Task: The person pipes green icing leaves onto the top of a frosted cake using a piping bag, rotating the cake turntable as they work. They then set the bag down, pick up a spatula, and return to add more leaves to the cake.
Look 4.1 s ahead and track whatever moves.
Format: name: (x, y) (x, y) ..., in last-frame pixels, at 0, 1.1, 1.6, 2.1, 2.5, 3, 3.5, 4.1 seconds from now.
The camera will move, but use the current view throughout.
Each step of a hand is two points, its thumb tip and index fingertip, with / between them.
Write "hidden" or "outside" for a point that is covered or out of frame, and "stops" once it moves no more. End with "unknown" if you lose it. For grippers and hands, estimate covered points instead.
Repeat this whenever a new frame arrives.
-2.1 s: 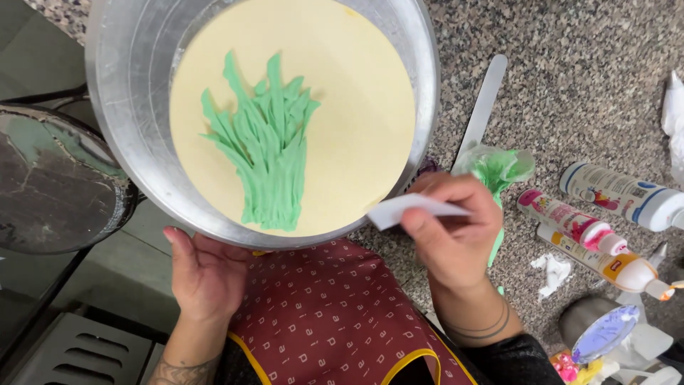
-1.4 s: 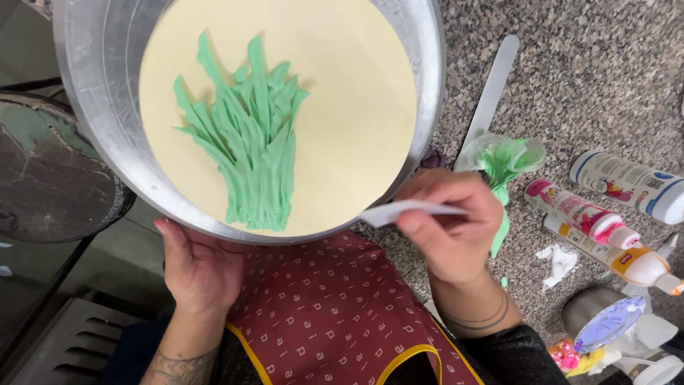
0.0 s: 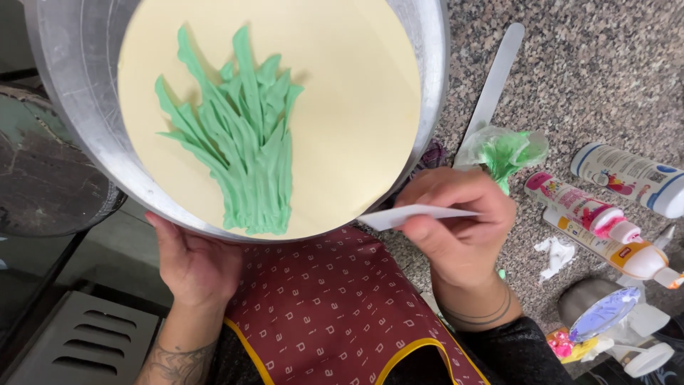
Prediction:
round frosted cake: (269, 94) (277, 97) (270, 93) (266, 92) (267, 89) (267, 87) (256, 82) (255, 78)
small white plastic scraper: (411, 215) (437, 204) (418, 213) (438, 197) (451, 193) (451, 206) (417, 213) (442, 198)
right hand: (423, 216)/(439, 204) (438, 213)/(451, 204) (427, 213)/(445, 210) (440, 202)/(458, 200) (450, 201)/(465, 200) (455, 211)/(471, 199) (426, 210)/(439, 198) (444, 207)/(451, 187)

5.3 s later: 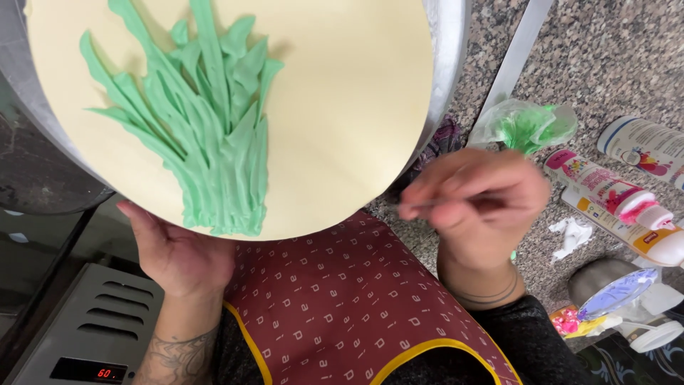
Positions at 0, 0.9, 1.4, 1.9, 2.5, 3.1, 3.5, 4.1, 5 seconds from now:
metal cake turntable: (219, 21) (200, 12) (181, 14) outside outside (240, 8) (234, 6) outside (125, 145)
round frosted cake: (230, 51) (221, 65) (198, 82) (247, 68) (283, 78) (251, 89) (235, 95) (243, 89) hidden
small white plastic scraper: (438, 203) (441, 203) (391, 233) (576, 182) (527, 169) (538, 150) (567, 105) (573, 193) (432, 353)
left hand: (121, 204)/(158, 147) (112, 205)/(148, 148) (77, 211)/(146, 145) (65, 212)/(146, 146) (178, 226)/(194, 188) (244, 239)/(233, 199) (247, 242)/(236, 201) (231, 231)/(234, 204) (180, 171)/(187, 162)
right hand: (444, 210)/(453, 185) (450, 208)/(460, 191) (410, 226)/(423, 205) (601, 194)/(568, 165) (483, 169)/(513, 163) (458, 156)/(493, 152) (459, 127)/(500, 117) (485, 157)/(515, 163) (415, 202)/(409, 192)

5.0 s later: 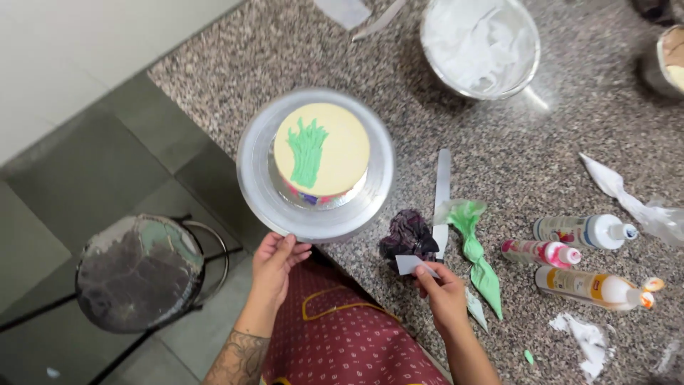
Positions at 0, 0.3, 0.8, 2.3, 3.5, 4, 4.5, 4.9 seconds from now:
metal cake turntable: (315, 165) (332, 163) (347, 146) stops
round frosted cake: (322, 152) (337, 149) (354, 133) stops
small white plastic scraper: (411, 265) (400, 272) (382, 265) (374, 117) stops
black-handled icing spatula: (441, 209) (441, 209) (441, 209) (441, 209) (457, 259) (441, 272) outside outside
dark purple cloth: (408, 237) (408, 237) (408, 237) (408, 237) (435, 233) (408, 248) (446, 254) (478, 259)
left hand: (290, 236)/(293, 234) (285, 224)/(288, 222) (313, 256)/(319, 261) (446, 288)/(451, 269) (420, 249)/(430, 235) (424, 234)/(413, 233) unknown
right hand: (420, 269)/(416, 267) (415, 278)/(414, 278) (405, 273)/(404, 271) (444, 318)/(447, 310) (429, 314)/(430, 307) (462, 316)/(464, 293) outside outside

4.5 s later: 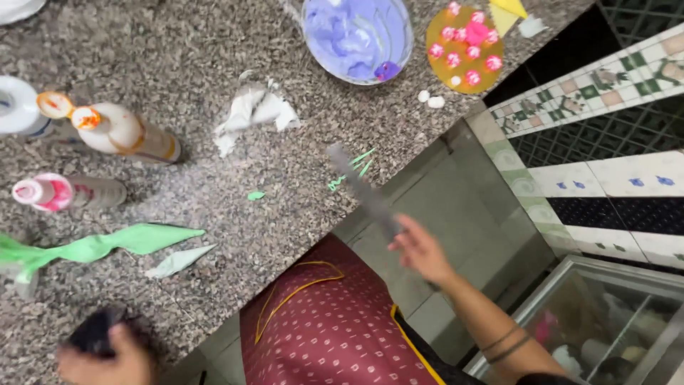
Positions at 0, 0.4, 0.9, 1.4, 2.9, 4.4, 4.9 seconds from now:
black-handled icing spatula: (369, 198) (345, 252) (332, 252) (360, 212) (432, 86) (305, 162) (212, 254)
dark purple cloth: (147, 322) (143, 297) (151, 292) (127, 339) hidden (70, 376) (221, 340)
small pale green piping cone: (180, 261) (180, 261) (180, 261) (210, 263) (237, 158) hidden hidden
right hand: (400, 238)/(396, 218) (390, 276)/(386, 247) (362, 272)/(354, 247) (361, 247)/(369, 228) (428, 125)/(436, 103) (333, 203)/(334, 192) (273, 277)/(262, 259)

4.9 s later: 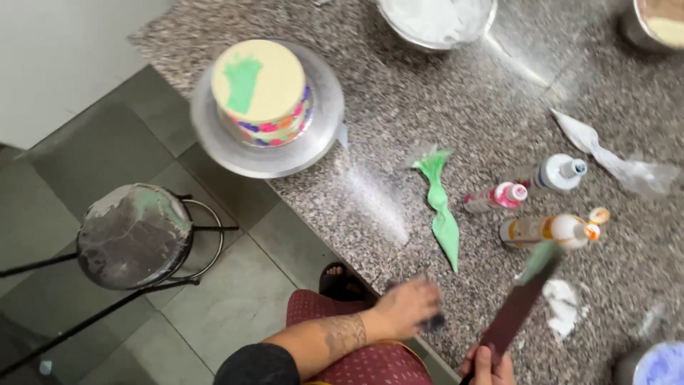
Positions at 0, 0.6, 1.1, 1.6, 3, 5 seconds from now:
metal cake turntable: (268, 110) (268, 110) (268, 110) (268, 110) (268, 110) (294, 119)
round frosted cake: (261, 89) (261, 89) (261, 89) (261, 89) (261, 89) (294, 93)
black-handled icing spatula: (516, 305) (421, 292) (423, 240) (363, 198) (372, 305) (410, 170)
dark purple cloth: (425, 312) (376, 240) (254, 288) (103, 155) (225, 159) hidden
small pale green piping cone: hidden hidden hidden hidden (553, 371) outside
left hand: (419, 330)/(437, 307) (393, 232)/(389, 233) (266, 284)/(254, 259) (116, 151)/(113, 140) (243, 191)/(260, 176) (257, 107)/(260, 99)
right hand: (487, 350)/(491, 334) (449, 342)/(446, 326) (394, 285)/(394, 273) (308, 204)/(313, 201) (331, 295)/(338, 293) outside

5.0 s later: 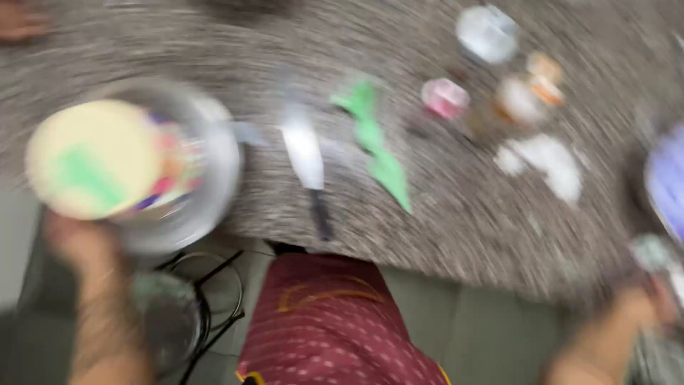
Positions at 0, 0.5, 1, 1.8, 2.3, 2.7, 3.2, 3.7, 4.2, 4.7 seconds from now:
metal cake turntable: (155, 166) (176, 178) (185, 198) (181, 225) (175, 225) (170, 221) (166, 218) (162, 221) (149, 231) (142, 232)
round frosted cake: (105, 160) (145, 172) (153, 193) (162, 229) (151, 233) (144, 227) (141, 227) (128, 228) (92, 240) (81, 243)
small pale green piping cone: (654, 257) hidden hidden (91, 232) (159, 222) (170, 227) (180, 215) (199, 220) (162, 248) (156, 237)
left hand: (73, 201)/(74, 188) (88, 224)/(80, 215) (94, 243)/(89, 232) (81, 255)/(76, 241) (82, 254)/(80, 241) (81, 250)/(80, 239) (77, 248)/(77, 238) (77, 253)/(75, 242) (77, 256)/(67, 244) (73, 257)/(67, 247)

